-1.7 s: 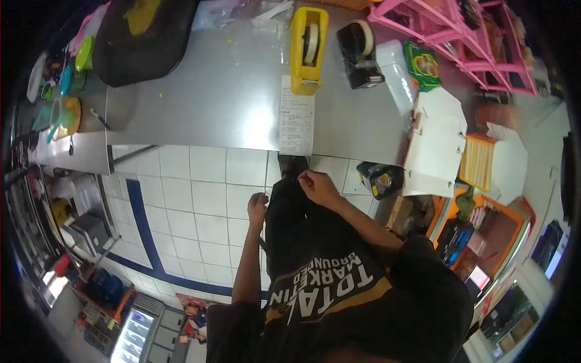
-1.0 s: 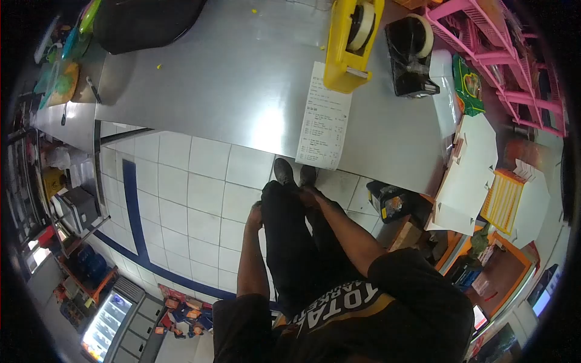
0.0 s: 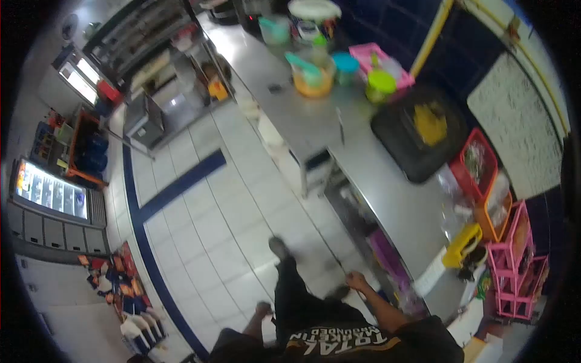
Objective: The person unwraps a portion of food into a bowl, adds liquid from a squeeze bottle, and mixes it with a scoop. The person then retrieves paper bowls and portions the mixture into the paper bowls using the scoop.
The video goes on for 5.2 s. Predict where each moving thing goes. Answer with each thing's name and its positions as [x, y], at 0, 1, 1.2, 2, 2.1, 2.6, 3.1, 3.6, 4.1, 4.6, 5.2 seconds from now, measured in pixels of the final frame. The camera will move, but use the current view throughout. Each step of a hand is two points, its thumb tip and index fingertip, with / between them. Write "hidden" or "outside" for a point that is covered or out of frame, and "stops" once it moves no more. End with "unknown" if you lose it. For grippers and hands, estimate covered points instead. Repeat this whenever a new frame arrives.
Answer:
white paper wrapper: hidden hidden hidden hidden hidden hidden hidden hidden [119, 112] [135, 66] [194, 27]
gray cooler box lid: [139, 116] [139, 116] [139, 116] [139, 116] [139, 116] [133, 114] [114, 130] [115, 130] hidden hidden hidden
left hand: [272, 307]/[268, 307] [170, 180]/[173, 181] [172, 160]/[174, 161] [151, 127]/[152, 128] [150, 145]/[151, 147] [150, 167]/[150, 168] [115, 123]/[111, 125] [117, 124]/[115, 124] [125, 113]/[125, 112] [139, 75]/[141, 75] [198, 34]/[203, 35]
right hand: [345, 276]/[347, 276] [269, 35]/[276, 30] [266, 36]/[274, 34] [153, 103]/[154, 104] [148, 107]/[150, 108] [137, 105]/[141, 106] [123, 111]/[122, 110] [136, 121]/[135, 118] [131, 113]/[135, 112] [139, 71]/[146, 70] [195, 37]/[202, 32]

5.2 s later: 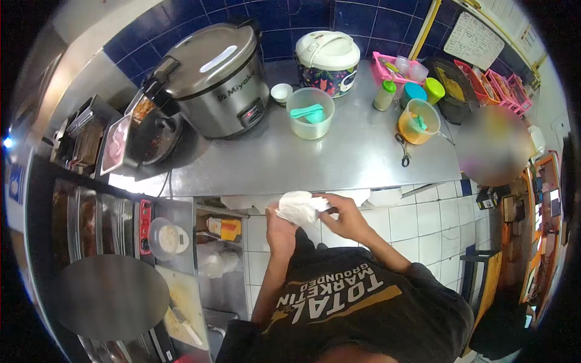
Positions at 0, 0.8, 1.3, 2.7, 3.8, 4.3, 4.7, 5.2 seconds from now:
clear plastic mixing bowl: [310, 113] [310, 113] [310, 113] [306, 113] [305, 105] [302, 114] stops
teal plastic scoop: [310, 113] [331, 103] [347, 129] hidden [355, 110] [305, 121] stops
white paper wrapper: [299, 208] [261, 138] [290, 112] [311, 25] [307, 137] stops
portion of white rice: hidden hidden hidden [311, 121] [311, 121] [314, 118] [308, 119] [303, 110]
left hand: [270, 209]/[279, 203] [250, 137]/[269, 132] [271, 113]/[295, 110] [288, 109]/[283, 107] [301, 121]/[299, 121] [290, 120]/[290, 110] [291, 123]/[289, 118] [291, 122]/[289, 122]
right hand: [318, 216]/[313, 199] [347, 113]/[343, 115] [368, 131]/[371, 136] [340, 51]/[339, 52] [358, 127]/[361, 130] [324, 116]/[327, 115] [320, 119]/[323, 115] [320, 118]/[320, 111]

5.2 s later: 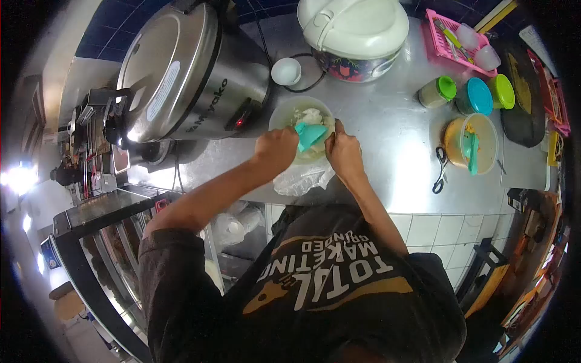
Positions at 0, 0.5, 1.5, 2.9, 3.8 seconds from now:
teal plastic scoop: [308, 136] [292, 117] [265, 139] [311, 132] [312, 126]
portion of white rice: [310, 118] [312, 135] [312, 135] [310, 142] [309, 147]
bottle with green cap: [437, 93] [437, 93] [318, 114] [383, 105] [383, 105]
left hand: [289, 146]/[288, 142] [277, 133]/[269, 129] [254, 162]/[250, 153] [287, 136]/[288, 132] [290, 134]/[295, 121]
right hand: [332, 136]/[335, 121] [370, 114]/[370, 111] [308, 131]/[325, 95] [335, 133]/[340, 119] [332, 138]/[334, 119]

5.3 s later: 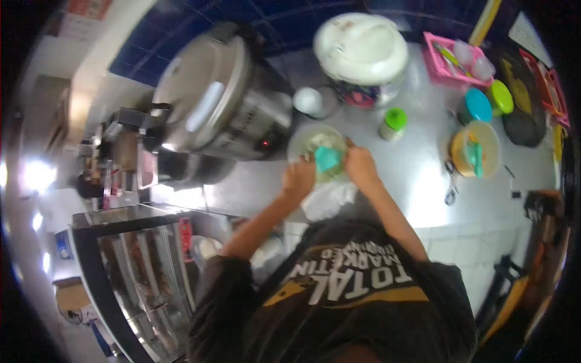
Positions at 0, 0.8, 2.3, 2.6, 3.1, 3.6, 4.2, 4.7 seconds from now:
teal plastic scoop: [325, 160] [322, 149] [321, 139] [317, 152] [321, 140] [322, 160] [311, 156] [321, 153]
portion of white rice: [320, 145] [329, 169] [327, 155] [322, 131] [322, 159] [318, 142] [322, 153] [322, 138]
left hand: [306, 167]/[305, 154] [306, 161]/[304, 150] [303, 150]/[305, 139] [300, 158]/[300, 152] [302, 152]/[304, 134] [301, 159]/[312, 147] [296, 162]/[297, 150] [306, 163]/[307, 151]
right hand: [348, 156]/[347, 141] outside [345, 147]/[350, 132] [345, 147]/[347, 137] [341, 154]/[344, 141] [342, 150]/[343, 139] [339, 146]/[343, 137] [343, 151]/[345, 148]

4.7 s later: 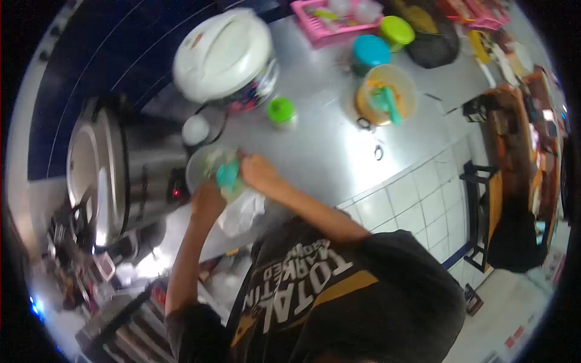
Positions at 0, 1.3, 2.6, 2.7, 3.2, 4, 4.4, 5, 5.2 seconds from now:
clear plastic mixing bowl: [215, 172] [221, 168] [222, 170] [224, 172] [227, 170] hidden hidden [209, 203] [209, 203]
teal plastic scoop: [226, 176] [212, 175] [231, 173] [222, 170] [220, 188] hidden hidden [217, 211] [217, 211]
portion of white rice: [216, 165] [228, 173] [224, 164] [235, 180] [219, 171] hidden hidden hidden hidden
left hand: [216, 194]/[212, 181] [199, 187]/[201, 172] [225, 186]/[223, 186] [215, 185]/[212, 178] [234, 206]/[227, 201] [252, 319]/[248, 316] [244, 344]/[240, 341] [237, 331]/[233, 325] [235, 317]/[233, 311]
right hand: [243, 166]/[245, 161] [245, 160]/[241, 143] [242, 159]/[240, 145] [243, 159]/[240, 145] [245, 160]/[247, 145] unknown

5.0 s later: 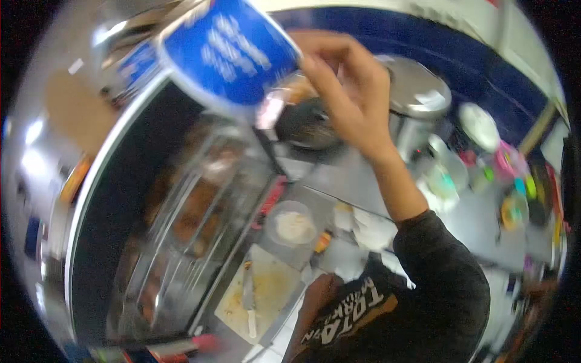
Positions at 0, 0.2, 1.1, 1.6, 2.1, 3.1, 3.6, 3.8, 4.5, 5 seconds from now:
teal plastic scoop: [444, 181] [444, 181] [450, 167] [451, 180] [468, 174] [483, 206] [466, 164] [458, 170] hidden hidden
portion of white rice: hidden hidden [445, 184] [446, 188] [467, 179] [478, 219] [477, 214] [477, 214] hidden hidden
blue and white paper bowl: [229, 54] [429, 179] [477, 213] [477, 213] [477, 213] [476, 215] [478, 214] [478, 214] hidden hidden
left hand: [335, 283]/[333, 276] [357, 267]/[358, 262] [444, 169]/[443, 163] [448, 177]/[444, 176] [463, 170]/[462, 168] [480, 200]/[477, 197] [465, 164]/[464, 160] [455, 181]/[453, 175] [333, 353]/[327, 354] [297, 361]/[292, 362]
right hand: [307, 67]/[301, 53] [452, 187]/[444, 177] [466, 179]/[465, 180] [467, 177]/[464, 178] [491, 214]/[492, 218] [485, 226]/[483, 228] [489, 224]/[488, 225] [494, 210]/[495, 208] [302, 319]/[300, 317] [242, 324]/[241, 322]

